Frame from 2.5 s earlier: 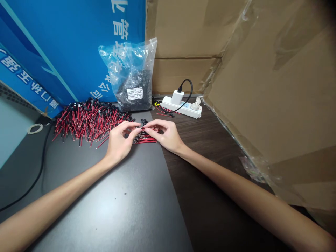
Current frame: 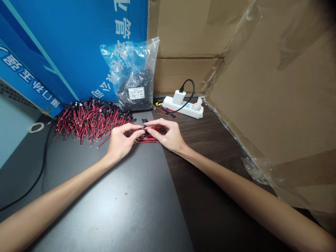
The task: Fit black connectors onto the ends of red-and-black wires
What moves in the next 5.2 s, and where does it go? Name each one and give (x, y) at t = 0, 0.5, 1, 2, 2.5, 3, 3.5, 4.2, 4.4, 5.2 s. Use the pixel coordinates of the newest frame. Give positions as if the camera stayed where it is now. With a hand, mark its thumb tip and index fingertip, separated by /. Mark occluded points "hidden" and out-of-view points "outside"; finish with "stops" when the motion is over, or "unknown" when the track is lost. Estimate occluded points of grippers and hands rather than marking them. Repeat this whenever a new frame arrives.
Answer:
red-and-black wire: (151, 129) (152, 129) (151, 131) (149, 127) (147, 127) (110, 115) hidden hidden hidden hidden
small black connector: (144, 129) (144, 129) (144, 130) (140, 126) (138, 126) (119, 114) hidden hidden hidden hidden
left hand: (144, 131)/(144, 128) (144, 132)/(145, 129) (146, 132)/(146, 129) (139, 127)/(141, 125) (137, 127)/(139, 125) (114, 115)/(119, 114) (129, 121)/(133, 121) (146, 125)/(147, 124) (143, 124)/(146, 125) (141, 129)/(147, 124)
right hand: (148, 130)/(144, 126) (146, 131)/(143, 126) (145, 133)/(146, 120) (145, 130)/(149, 123) (145, 129)/(144, 124) (147, 139)/(148, 135) (148, 134)/(150, 135) (149, 135)/(150, 135) (149, 133)/(151, 136) (153, 126)/(150, 130)

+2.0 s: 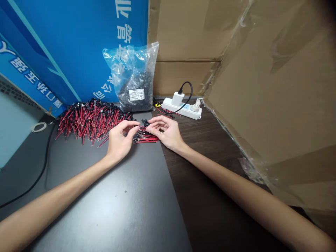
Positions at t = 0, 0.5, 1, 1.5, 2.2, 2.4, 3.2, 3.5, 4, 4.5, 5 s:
red-and-black wire: (149, 127) (147, 127) (111, 116) hidden hidden hidden hidden hidden hidden hidden hidden
small black connector: (140, 126) (139, 126) (119, 115) hidden hidden hidden hidden hidden hidden hidden hidden
small black connector: hidden hidden hidden hidden (148, 124) (147, 123) (144, 126) (141, 124) (140, 123) (143, 126) (142, 124)
left hand: (139, 127)/(141, 125) (137, 127)/(140, 125) (115, 116)/(120, 114) (130, 122)/(134, 121) (146, 125)/(147, 125) (143, 124)/(146, 126) (141, 129)/(147, 124) (142, 128)/(144, 122) stops
right hand: (145, 130)/(148, 123) (145, 129)/(144, 124) (146, 138)/(148, 135) (148, 134)/(150, 135) (149, 134)/(150, 135) (149, 133)/(150, 136) (152, 126)/(150, 130) (152, 127)/(149, 130) (150, 128)/(149, 125) (150, 129)/(151, 124) (150, 129)/(152, 124)

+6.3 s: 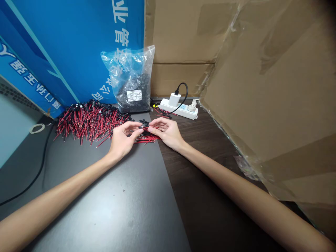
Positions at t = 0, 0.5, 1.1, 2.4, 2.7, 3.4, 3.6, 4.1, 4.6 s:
right hand: (147, 130)/(149, 126) (146, 131)/(149, 127) (146, 132)/(144, 130) (145, 133)/(145, 131) (147, 128)/(149, 123) (147, 131)/(148, 126) stops

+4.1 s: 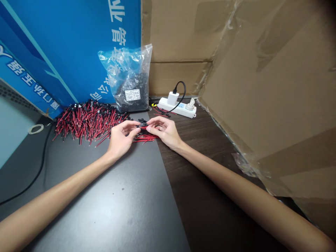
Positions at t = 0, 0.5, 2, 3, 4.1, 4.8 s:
left hand: (142, 129)/(141, 125) (143, 131)/(141, 126) (144, 132)/(142, 130) (143, 132)/(140, 131) (138, 129)/(134, 129) (139, 130)/(135, 133)
right hand: (145, 129)/(147, 125) (146, 130)/(147, 125) (144, 130)/(146, 124) (143, 131)/(145, 124) (152, 122)/(156, 117) (156, 119)/(164, 117)

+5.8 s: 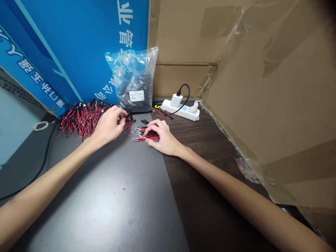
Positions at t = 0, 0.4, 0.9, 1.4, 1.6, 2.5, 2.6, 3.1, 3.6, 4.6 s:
small black connector: hidden (145, 122) (142, 125) (139, 123) (140, 124) (138, 123) (138, 124) (139, 124) (139, 126) (143, 131)
left hand: (125, 120)/(129, 116) (135, 129)/(148, 123) (139, 127)/(146, 128) (138, 125)/(141, 121) (138, 127)/(140, 122) (137, 127)/(138, 121) (137, 126)/(138, 122) (137, 127)/(139, 123) (137, 128)/(139, 124) (140, 133)/(142, 124)
right hand: (147, 140)/(145, 136) (146, 138)/(146, 137) (146, 136)/(146, 137) (146, 133)/(145, 134) (146, 131)/(145, 133) (147, 130)/(145, 131) (147, 130)/(145, 130) (147, 130)/(144, 131) (146, 132)/(144, 133) (146, 134)/(147, 136)

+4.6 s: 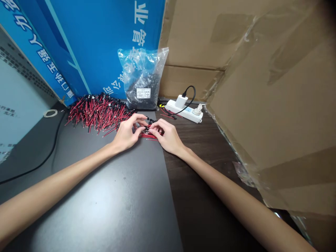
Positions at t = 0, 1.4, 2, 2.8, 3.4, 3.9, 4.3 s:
left hand: (143, 128)/(146, 120) (147, 130)/(143, 116) (146, 128)/(139, 118) (145, 125)/(144, 119) (142, 124)/(141, 118) (143, 125)/(143, 121) (144, 126)/(144, 122)
right hand: (149, 129)/(150, 131) (151, 128)/(150, 132) (150, 128)/(150, 131) (153, 126)/(152, 128) stops

